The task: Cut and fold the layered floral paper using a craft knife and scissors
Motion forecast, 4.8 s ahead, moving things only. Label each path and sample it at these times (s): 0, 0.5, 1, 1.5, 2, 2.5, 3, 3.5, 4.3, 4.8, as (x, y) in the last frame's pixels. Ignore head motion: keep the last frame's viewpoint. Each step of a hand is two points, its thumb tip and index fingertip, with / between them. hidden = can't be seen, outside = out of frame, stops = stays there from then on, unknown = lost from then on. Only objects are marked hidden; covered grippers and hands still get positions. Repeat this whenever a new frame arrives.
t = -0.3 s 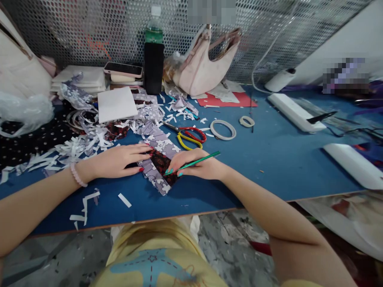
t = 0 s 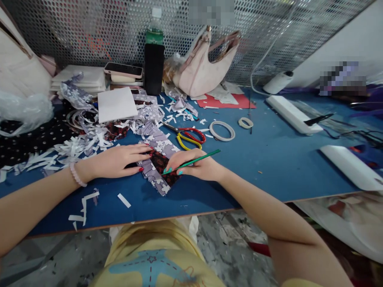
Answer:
green craft knife: (192, 162) (190, 164) (198, 156) (197, 161) (202, 155) (200, 153) (201, 152) (202, 156) (209, 166) (207, 165)
right hand: (176, 175)/(168, 174) (171, 176)/(168, 177) (182, 169)/(178, 170) (183, 173)/(176, 174) (188, 168)/(179, 169) (189, 161)/(181, 162) (185, 161)/(182, 162) (186, 164)/(184, 166) (187, 168)/(193, 178) (189, 166)/(198, 176)

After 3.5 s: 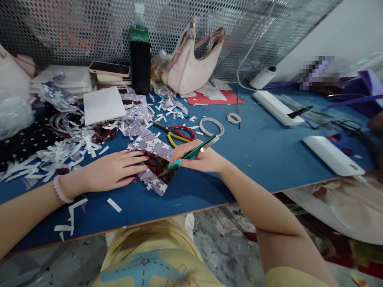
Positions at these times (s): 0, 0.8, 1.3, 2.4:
green craft knife: (190, 155) (197, 165) (195, 164) (198, 173)
left hand: (135, 176)/(146, 170) (134, 174)/(148, 170) (134, 174)/(147, 170) (155, 66)/(135, 58)
right hand: (175, 164)/(174, 166) (175, 168)/(182, 177) (177, 167)/(187, 175) (179, 176)/(186, 181)

